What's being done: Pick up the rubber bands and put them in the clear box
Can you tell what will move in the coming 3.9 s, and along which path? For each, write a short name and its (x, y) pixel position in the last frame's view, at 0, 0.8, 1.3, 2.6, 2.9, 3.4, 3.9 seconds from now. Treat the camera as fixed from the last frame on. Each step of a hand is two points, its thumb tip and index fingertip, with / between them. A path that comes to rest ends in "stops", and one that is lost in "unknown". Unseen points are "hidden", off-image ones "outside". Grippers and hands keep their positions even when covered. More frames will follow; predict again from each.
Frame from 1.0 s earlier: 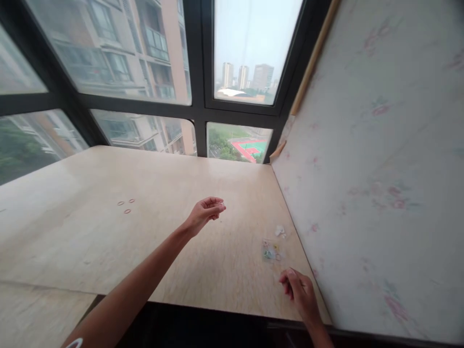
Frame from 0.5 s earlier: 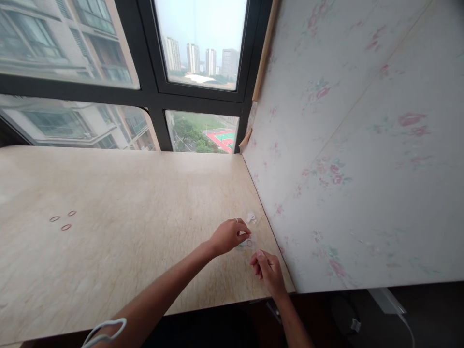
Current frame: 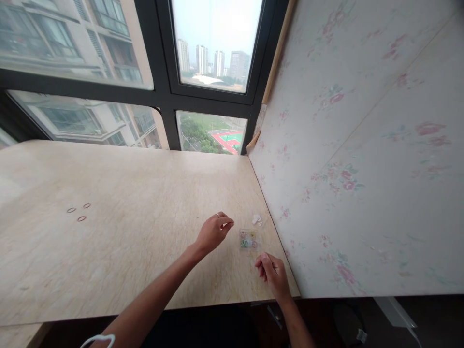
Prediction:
red rubber band: (81, 218) (81, 218) (81, 218) (138, 220) (175, 224) (245, 241) (255, 243)
left hand: (232, 225)/(234, 226) (154, 267)/(161, 268) (142, 294)/(142, 298) (142, 293)/(149, 289) (144, 289)/(151, 283) (151, 277)/(152, 271) (151, 275)/(151, 268)
right hand: (262, 254)/(257, 267) (123, 221)/(125, 231) (85, 226)/(76, 221) (132, 220)/(139, 220) (172, 224)/(183, 229) (245, 239)/(243, 246) (258, 242)/(259, 238)

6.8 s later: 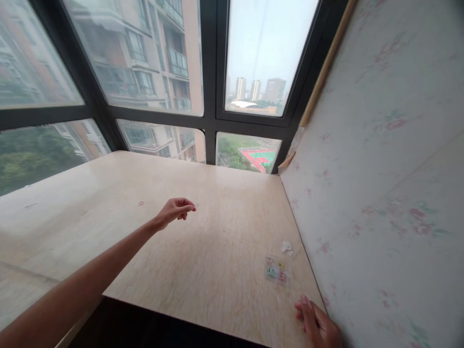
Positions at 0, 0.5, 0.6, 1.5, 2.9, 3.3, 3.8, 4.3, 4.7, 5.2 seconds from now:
dark rubber band: (195, 211) (265, 244) (275, 256) hidden hidden hidden hidden hidden hidden hidden
red rubber band: (141, 203) (141, 203) (141, 203) (141, 203) (140, 205) (145, 210) (164, 214) (177, 216) (185, 213) (208, 231)
left hand: (196, 207)/(194, 209) (265, 243)/(263, 245) (273, 254)/(274, 257) (228, 256)/(232, 257) (180, 308)/(180, 304) (184, 305)/(179, 302) (181, 297)/(179, 297) (180, 294)/(178, 298) (178, 287)/(178, 293) (182, 279)/(181, 286)
right hand: (303, 302)/(296, 312) (304, 300)/(297, 314) (304, 299)/(297, 315) (310, 302)/(299, 309) (143, 208)/(140, 205) (145, 209)/(150, 210) (167, 216)/(168, 214) (176, 214)/(181, 218) (186, 212)/(187, 217) (211, 231)/(210, 232)

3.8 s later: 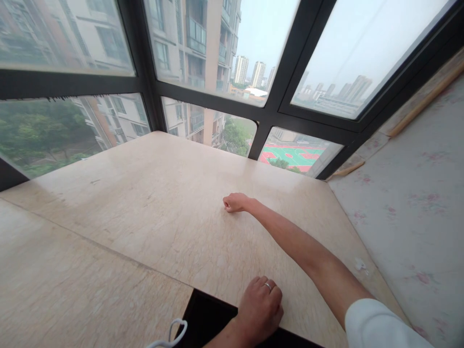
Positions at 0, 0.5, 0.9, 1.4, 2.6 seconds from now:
red rubber band: (225, 208) (246, 214) (265, 215) (297, 238) (381, 296)
left hand: (273, 300)/(275, 302) (273, 298)/(276, 302) (271, 291)/(274, 297) (273, 283)/(272, 290) (280, 279)/(269, 279)
right hand: (229, 210)/(229, 208) (245, 211)/(249, 215) (270, 214)/(264, 217) (306, 239)/(296, 239) (393, 299)/(381, 293)

